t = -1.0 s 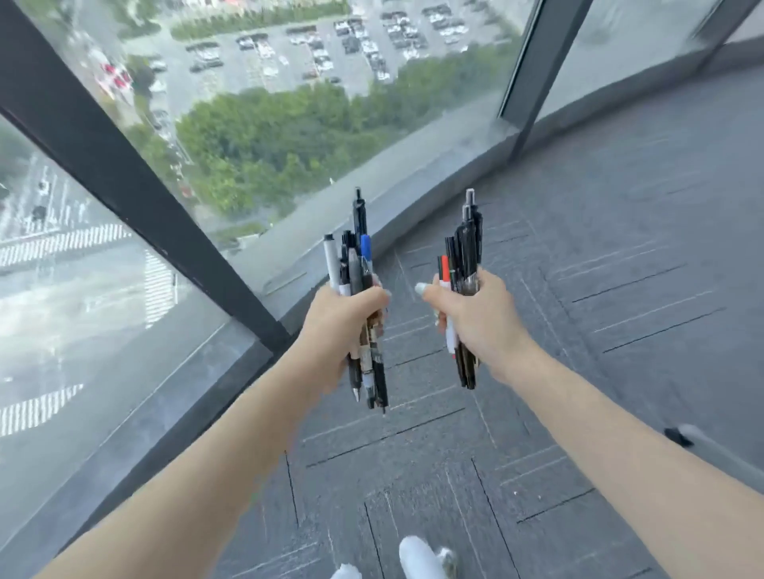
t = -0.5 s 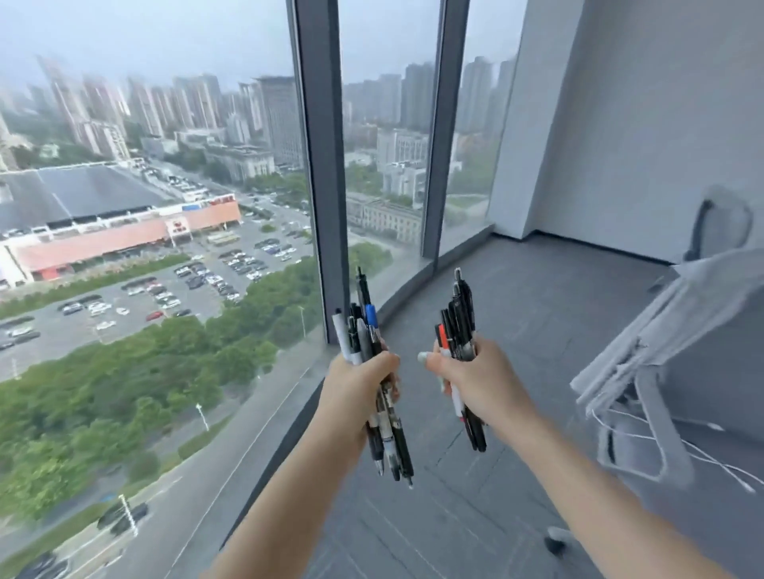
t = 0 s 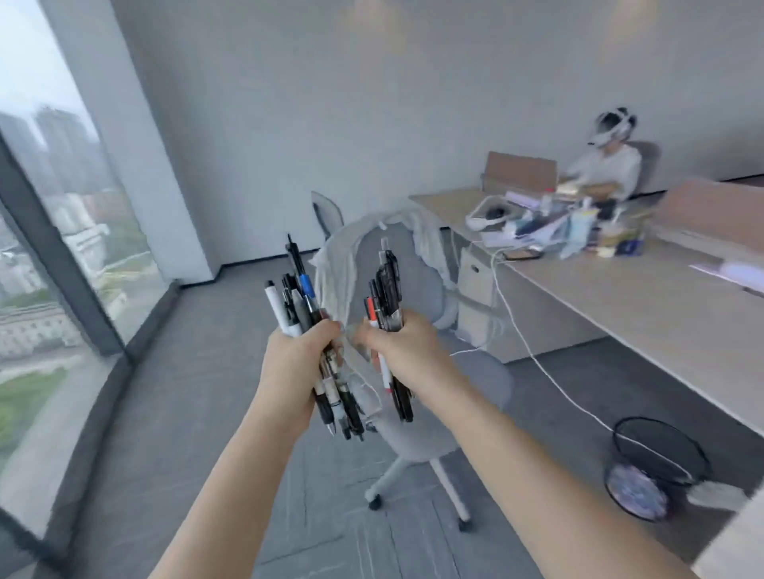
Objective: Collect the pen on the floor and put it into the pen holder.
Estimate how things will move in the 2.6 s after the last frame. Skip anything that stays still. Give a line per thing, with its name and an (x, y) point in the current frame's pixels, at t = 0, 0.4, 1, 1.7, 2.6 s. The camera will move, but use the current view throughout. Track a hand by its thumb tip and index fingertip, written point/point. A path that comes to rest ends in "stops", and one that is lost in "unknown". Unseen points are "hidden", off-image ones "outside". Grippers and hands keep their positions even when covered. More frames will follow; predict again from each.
bunch of pens with a blue-capped pen and white marker: (318, 346) (642, 298) outside outside outside
bunch of black pens with a red-capped pen: (389, 334) (736, 304) outside outside outside
left hand: (338, 329)/(332, 329) (658, 299)/(678, 296) outside outside outside
right hand: (350, 325)/(366, 336) (686, 297)/(711, 306) outside outside outside

